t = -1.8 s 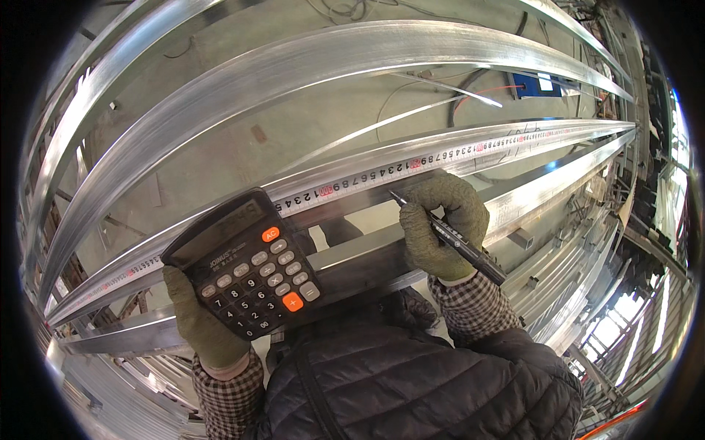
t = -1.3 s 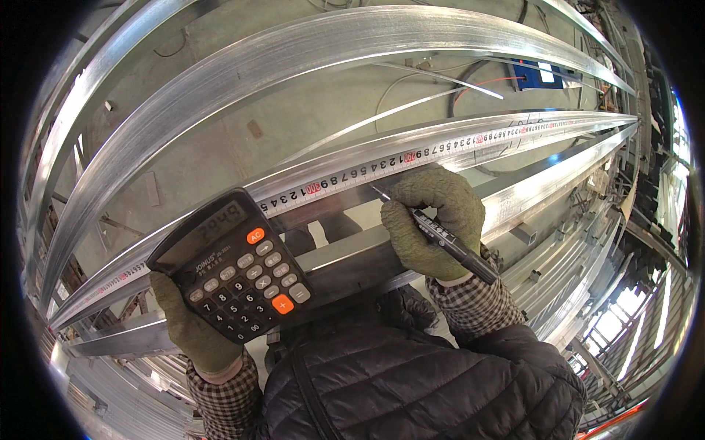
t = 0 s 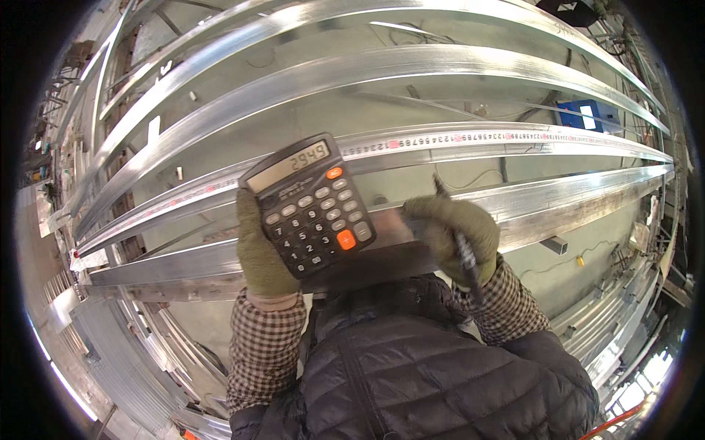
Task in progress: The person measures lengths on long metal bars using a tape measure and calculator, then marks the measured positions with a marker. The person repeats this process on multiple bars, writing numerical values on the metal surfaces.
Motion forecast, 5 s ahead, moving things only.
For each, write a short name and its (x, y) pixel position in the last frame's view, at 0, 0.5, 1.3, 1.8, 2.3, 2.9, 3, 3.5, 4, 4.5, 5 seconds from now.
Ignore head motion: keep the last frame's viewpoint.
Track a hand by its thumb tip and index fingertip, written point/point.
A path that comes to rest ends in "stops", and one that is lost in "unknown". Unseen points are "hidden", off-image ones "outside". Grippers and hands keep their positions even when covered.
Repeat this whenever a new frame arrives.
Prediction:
black calculator with orange keys: (308, 206) (275, 242) (262, 219) (256, 207) (258, 214) (256, 218) (255, 221) (254, 222) (253, 222) (255, 223) (235, 223)
black marker pen: (460, 242) (379, 315) (358, 263) (372, 261) (396, 241) (399, 220) (398, 220) (399, 225) (398, 227) (401, 230) (409, 228)
left hand: (236, 189)/(295, 163) (210, 225)/(254, 206) (201, 198)/(244, 182) (199, 189)/(239, 173) (200, 197)/(237, 179) (195, 202)/(232, 185) (193, 205)/(228, 188) (191, 209)/(225, 189) (191, 209)/(225, 191) (190, 211)/(227, 191) (192, 194)/(232, 181)
right hand: (415, 230)/(413, 200) (340, 296)/(326, 279) (325, 249)/(316, 224) (342, 245)/(334, 216) (363, 216)/(365, 198) (363, 200)/(363, 184) (362, 202)/(363, 185) (367, 199)/(370, 185) (366, 202)/(367, 189) (372, 203)/(371, 192) (368, 192)/(365, 185)

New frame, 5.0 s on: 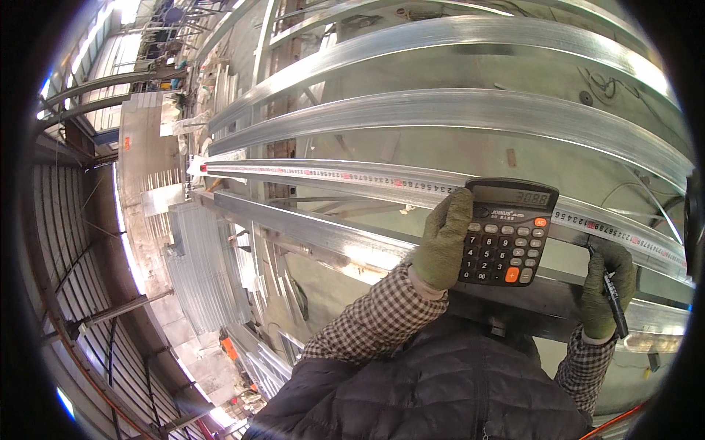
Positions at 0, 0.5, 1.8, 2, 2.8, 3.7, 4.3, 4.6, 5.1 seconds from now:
black calculator with orange keys: (504, 232) (463, 206) (462, 196) (458, 203) (411, 230) (410, 222) (414, 227) (415, 222) (401, 210)
black marker pen: (613, 295) (599, 276) (576, 287) (544, 290) (478, 329) (476, 305) (460, 347) (456, 348) (457, 320)
left hand: (468, 180)/(508, 186) (415, 165)/(455, 165) (416, 154)/(454, 153) (410, 162)/(450, 159) (354, 201)/(402, 191) (352, 187)/(406, 180) (356, 184)/(411, 180) (349, 179)/(408, 172) (336, 173)/(394, 161)
right hand: (597, 248)/(599, 243) (584, 237)/(587, 231) (564, 246)/(570, 243) (529, 257)/(539, 242) (466, 292)/(460, 284) (458, 275)/(456, 265) (455, 309)/(451, 302) (437, 313)/(438, 308) (430, 297)/(423, 296)

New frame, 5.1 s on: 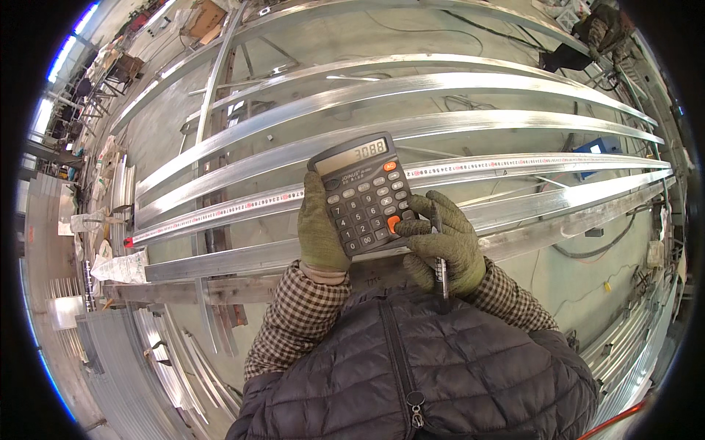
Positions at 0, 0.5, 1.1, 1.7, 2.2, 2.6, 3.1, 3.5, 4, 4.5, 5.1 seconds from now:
black calculator with orange keys: (361, 195) (370, 193) (363, 191) (374, 193) (366, 194) (369, 195) (365, 199) (364, 202) (367, 201) (352, 204) (347, 208)
black marker pen: (439, 253) (409, 262) (439, 250) (404, 265) (423, 248) (427, 249) (449, 241) (450, 258) (461, 248) (467, 232) (472, 226)
left hand: (308, 173)/(347, 163) (319, 169)/(366, 166) (312, 170)/(351, 162) (323, 170)/(366, 166) (311, 173)/(357, 163) (318, 173)/(360, 165) (313, 175)/(346, 167) (311, 176)/(346, 169) (327, 172)/(353, 170) (317, 176)/(340, 179) (310, 179)/(336, 182)
right hand: (407, 257)/(407, 244) (384, 268)/(375, 254) (410, 253)/(407, 241) (383, 267)/(373, 256) (399, 253)/(396, 241) (398, 250)/(395, 238) (417, 235)/(417, 223) (420, 253)/(418, 240) (441, 237)/(440, 219) (448, 220)/(444, 205) (452, 215)/(451, 198)

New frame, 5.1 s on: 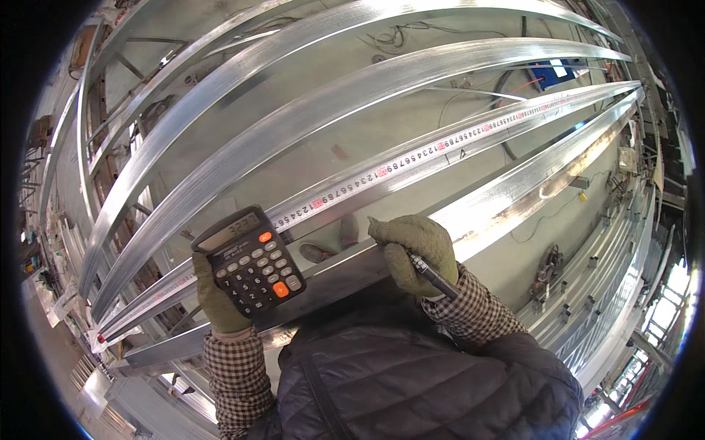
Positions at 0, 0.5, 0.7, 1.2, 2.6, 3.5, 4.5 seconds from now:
black calculator with orange keys: (250, 262) (249, 267) (250, 269) (249, 271) (249, 266) (239, 308) (210, 272)
black marker pen: (416, 261) (428, 224) (421, 222) (420, 228) (435, 232) (317, 360) (355, 284)
left hand: (192, 251)/(225, 232) (192, 260)/(222, 237) (193, 262)/(222, 239) (191, 265)/(219, 242) (191, 257)/(221, 234) (184, 302)/(210, 279) (160, 270)/(185, 248)
right hand: (386, 244)/(378, 226) (390, 207)/(394, 191) (385, 203)/(387, 193) (379, 210)/(383, 200) (391, 205)/(401, 199) (295, 350)/(278, 342) (325, 272)/(312, 250)

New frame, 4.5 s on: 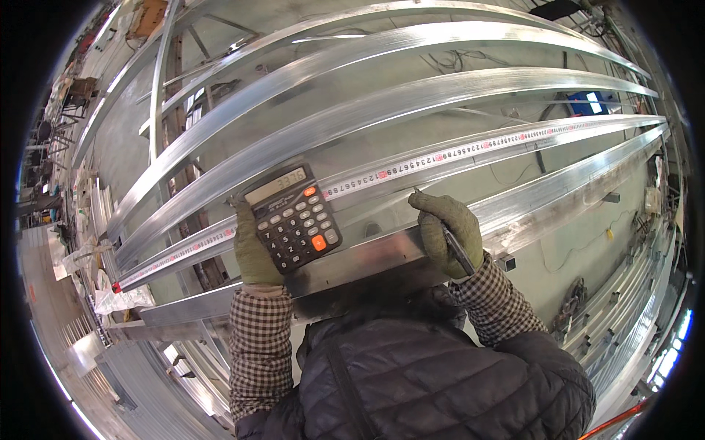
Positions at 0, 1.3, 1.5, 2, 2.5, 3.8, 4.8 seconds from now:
black calculator with orange keys: (292, 217) (284, 231) (283, 233) (281, 233) (282, 233) (263, 253) (240, 245)
black marker pen: (448, 234) (441, 211) (442, 211) (440, 217) (438, 213) (328, 315) (371, 242)
left hand: (238, 201)/(268, 189) (230, 214)/(258, 199) (228, 218)/(258, 202) (224, 220)/(255, 204) (228, 219)/(257, 202) (212, 238)/(241, 225) (190, 232)/(216, 214)
right hand: (421, 222)/(415, 199) (415, 192)/(418, 183) (417, 192)/(419, 183) (418, 202)/(417, 187) (417, 195)/(419, 186) (304, 298)/(292, 295) (345, 223)/(346, 211)

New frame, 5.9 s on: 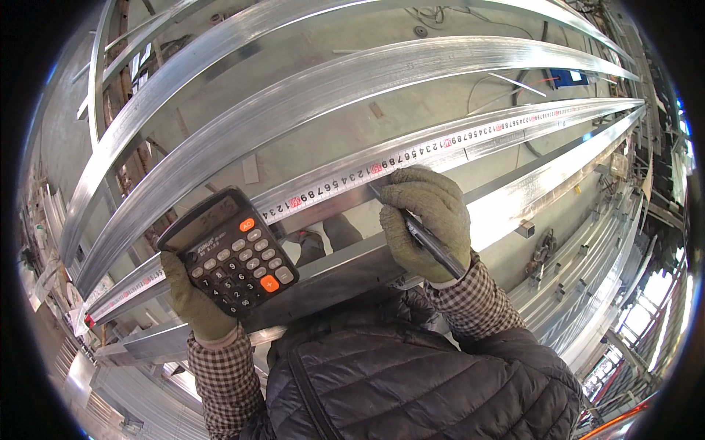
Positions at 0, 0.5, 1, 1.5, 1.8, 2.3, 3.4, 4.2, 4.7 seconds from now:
black calculator with orange keys: (229, 253) (233, 242) (223, 260) (211, 259) (202, 256) (197, 264) (198, 264) (197, 265) (201, 257)
black marker pen: (419, 231) (442, 239) (322, 324) (327, 325) (332, 298) (346, 276) (325, 271) (327, 267) (331, 306)
left hand: (161, 255)/(190, 218) (167, 240)/(199, 212) (155, 257)/(194, 226) (149, 259)/(176, 228) (145, 256)/(172, 228) (141, 265)/(168, 233) (142, 268)/(169, 235) (142, 269)/(169, 235) (143, 254)/(173, 226)
right hand: (383, 202)/(389, 193) (406, 212)/(411, 201) (292, 312)/(271, 312) (294, 312)/(277, 297) (298, 287)/(284, 260) (315, 250)/(306, 240) (297, 248)/(290, 237) (298, 242)/(292, 233) (291, 279)/(274, 265)

